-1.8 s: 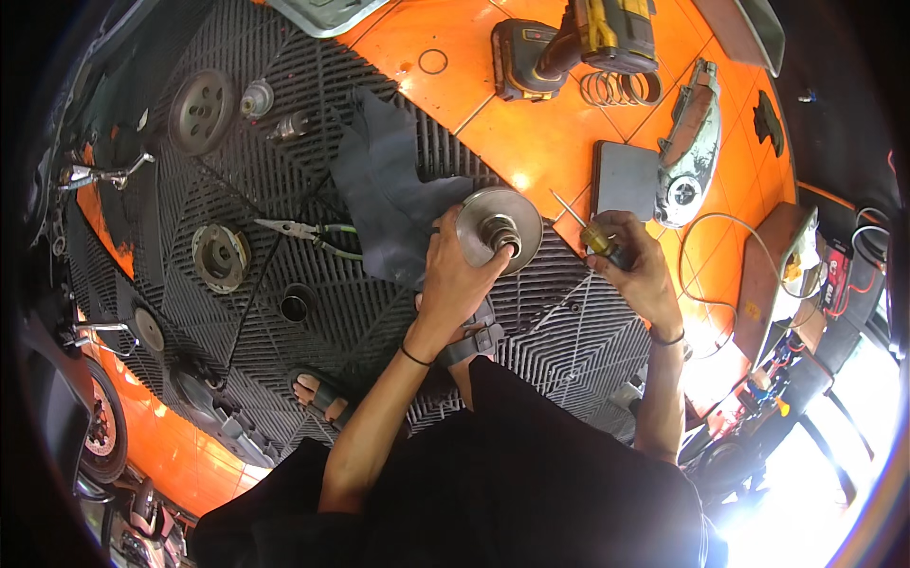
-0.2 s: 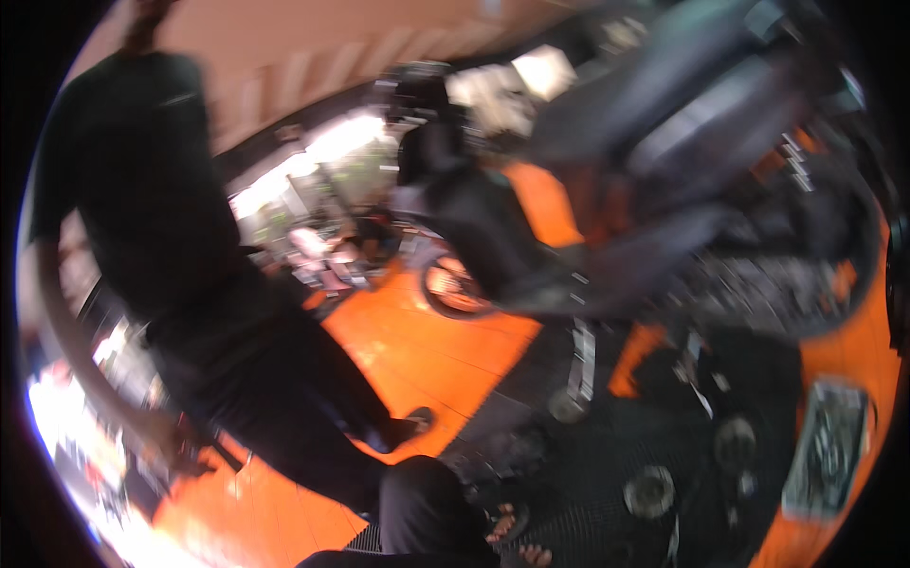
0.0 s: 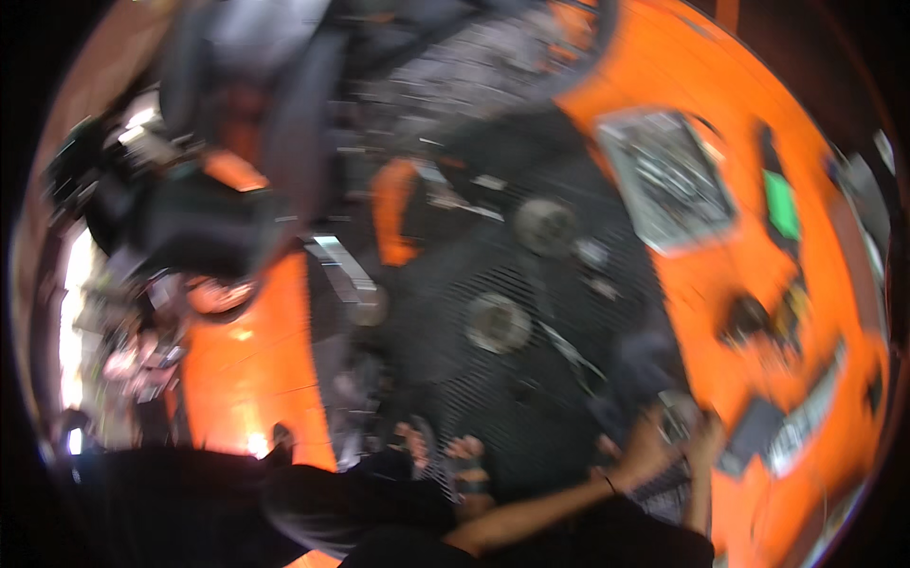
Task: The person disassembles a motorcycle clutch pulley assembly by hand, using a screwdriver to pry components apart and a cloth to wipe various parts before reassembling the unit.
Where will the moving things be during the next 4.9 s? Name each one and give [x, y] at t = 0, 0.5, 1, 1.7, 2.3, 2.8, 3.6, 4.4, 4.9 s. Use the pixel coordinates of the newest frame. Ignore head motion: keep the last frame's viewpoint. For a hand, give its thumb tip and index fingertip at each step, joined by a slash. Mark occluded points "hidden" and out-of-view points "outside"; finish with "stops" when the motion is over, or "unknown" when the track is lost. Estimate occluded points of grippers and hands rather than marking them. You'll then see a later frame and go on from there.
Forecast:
metal clutch pulley assembly: [677, 419] [672, 428] [666, 428] [673, 428] [668, 408] hidden hidden [671, 395] [644, 395]
left hand: [686, 438]/[673, 402] [678, 453]/[657, 407] [667, 451]/[651, 404] [676, 446]/[663, 409] [667, 414]/[650, 388] [195, 379]/[186, 311] [458, 376]/[582, 294] [641, 391]/[646, 391] [622, 372]/[638, 366]
right hand: [692, 419]/[700, 409] [697, 423]/[697, 420] [691, 417]/[693, 417] [694, 424]/[699, 420] [692, 393]/[696, 391] [525, 395]/[527, 389] [695, 397]/[694, 394] [689, 408]/[692, 408] [656, 425]/[671, 403]

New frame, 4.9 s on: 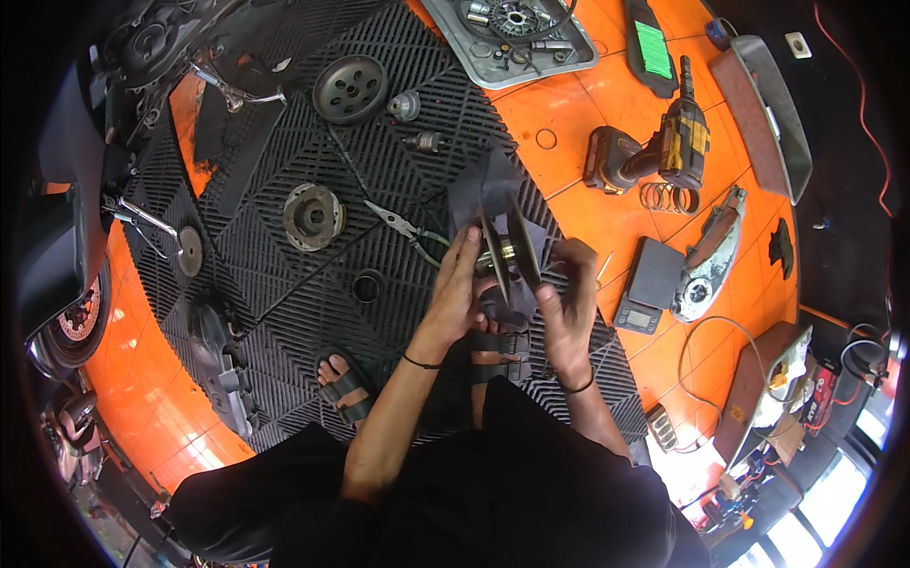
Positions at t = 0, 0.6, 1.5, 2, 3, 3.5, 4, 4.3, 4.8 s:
metal clutch pulley assembly: [506, 256] [527, 261] [524, 271] [520, 272] [518, 281] [519, 275] [522, 280] [523, 280] [517, 269]
left hand: [469, 233]/[491, 222] [502, 241]/[497, 242] [513, 259]/[493, 241] [516, 264]/[491, 243] [519, 262]/[490, 258] [514, 261]/[491, 254] [516, 267]/[499, 257] [516, 268]/[497, 253] [505, 274]/[498, 239]
right hand: [533, 292]/[545, 260] [579, 275]/[536, 250] [583, 254]/[519, 246] [576, 261]/[513, 257] [566, 270]/[505, 266] [558, 274]/[509, 267] [562, 278]/[509, 271] [562, 281]/[511, 272] [558, 264]/[509, 256]

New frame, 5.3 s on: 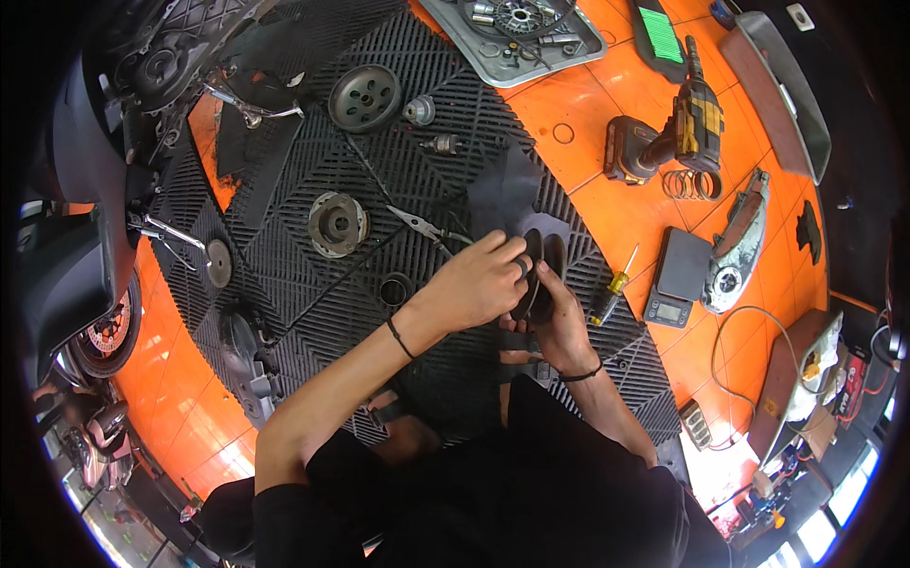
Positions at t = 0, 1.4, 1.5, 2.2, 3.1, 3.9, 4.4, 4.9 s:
metal clutch pulley assembly: [537, 275] [526, 278] [526, 279] [532, 318] hidden [437, 315] stops
dark grey cloth: [509, 199] [509, 199] [509, 199] [509, 199] [503, 271] [509, 262] [544, 306] [579, 247]
left hand: [508, 294]/[504, 285] [496, 297]/[499, 283] [496, 298]/[499, 284] [525, 359]/[507, 329] [471, 307]/[463, 302] [479, 230]/[537, 231] [530, 233]/[542, 278] [562, 252]/[562, 241]
right hand: [542, 264]/[519, 280] [526, 261]/[514, 284] [523, 263]/[514, 284] [528, 288]/[511, 278] [534, 279]/[548, 227] [509, 345]/[520, 263] [551, 368]/[520, 317] [568, 296]/[588, 264]

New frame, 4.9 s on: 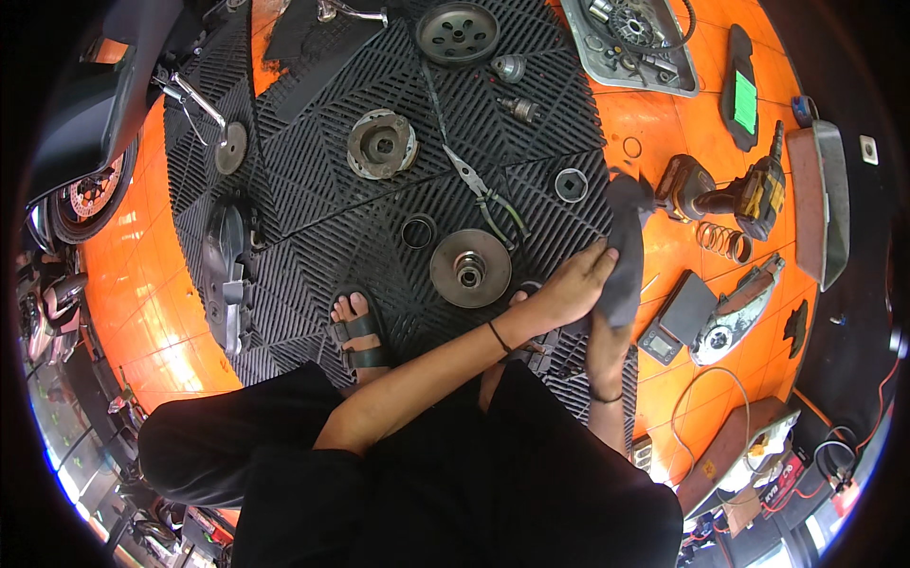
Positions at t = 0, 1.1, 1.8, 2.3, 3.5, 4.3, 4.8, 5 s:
yellow and black screwdriver: [647, 287] [569, 354] [536, 269] [534, 271] [517, 291] [528, 295] stops
left hand: [612, 251]/[608, 241] [491, 300]/[474, 250] [489, 288]/[440, 246] [485, 292]/[467, 256] [488, 288]/[473, 265] stops
right hand: [593, 294]/[618, 271] [575, 402]/[569, 378] [568, 295]/[553, 273] [570, 286]/[549, 277] [526, 325]/[524, 296] [541, 320]/[543, 300] [533, 332]/[534, 308] [536, 326]/[535, 305]

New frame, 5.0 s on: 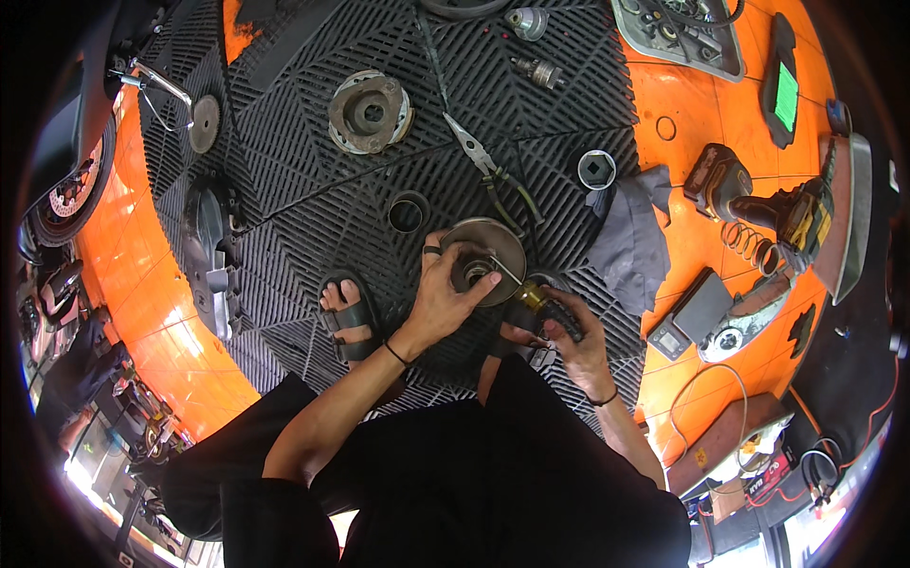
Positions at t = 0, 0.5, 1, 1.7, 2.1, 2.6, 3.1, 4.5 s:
yellow and black screwdriver: [533, 295] [558, 281] [586, 282] [605, 279] [602, 272] [598, 263] [585, 283] hidden
left hand: [497, 279]/[477, 252] [494, 265]/[475, 242] [486, 240]/[468, 241] [531, 227]/[512, 209] [525, 217]/[509, 202] [531, 219]/[518, 199] [584, 249]/[599, 234] [603, 348]/[618, 337]
right hand: [543, 324]/[542, 296] [571, 307]/[571, 279] [581, 312]/[597, 284] [556, 259]/[567, 229] [541, 245]/[548, 215] [546, 234]/[555, 205] [597, 296]/[624, 271] [593, 360]/[635, 336]

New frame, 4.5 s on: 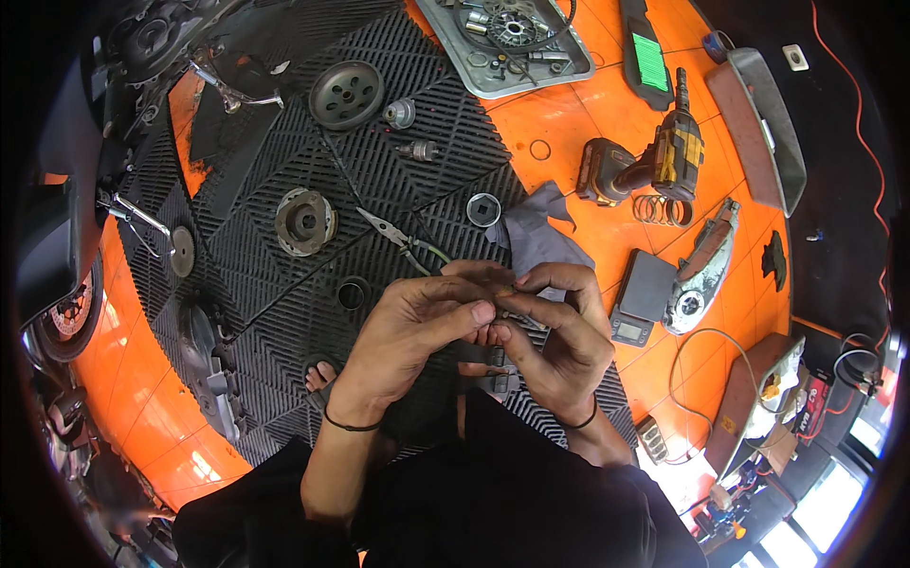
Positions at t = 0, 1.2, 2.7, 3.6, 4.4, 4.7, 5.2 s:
dark grey cloth: [540, 234] [540, 234] [500, 228] [466, 244] [474, 258] [478, 262] [560, 252]
small metal guide pin: [498, 311] [467, 314] hidden [476, 274] [492, 282] [489, 286] [469, 298]
left hand: [485, 309]/[504, 304] [436, 312]/[481, 303] [502, 290]/[508, 267] [468, 283]/[462, 263] [477, 301]/[474, 274] [473, 297]/[472, 277] [462, 304]/[451, 289]
right hand: [494, 327]/[504, 293] [457, 330]/[479, 291] [524, 272]/[521, 259] [485, 277]/[490, 263] [501, 282]/[500, 267] [500, 277]/[497, 275] [571, 266]/[586, 253]

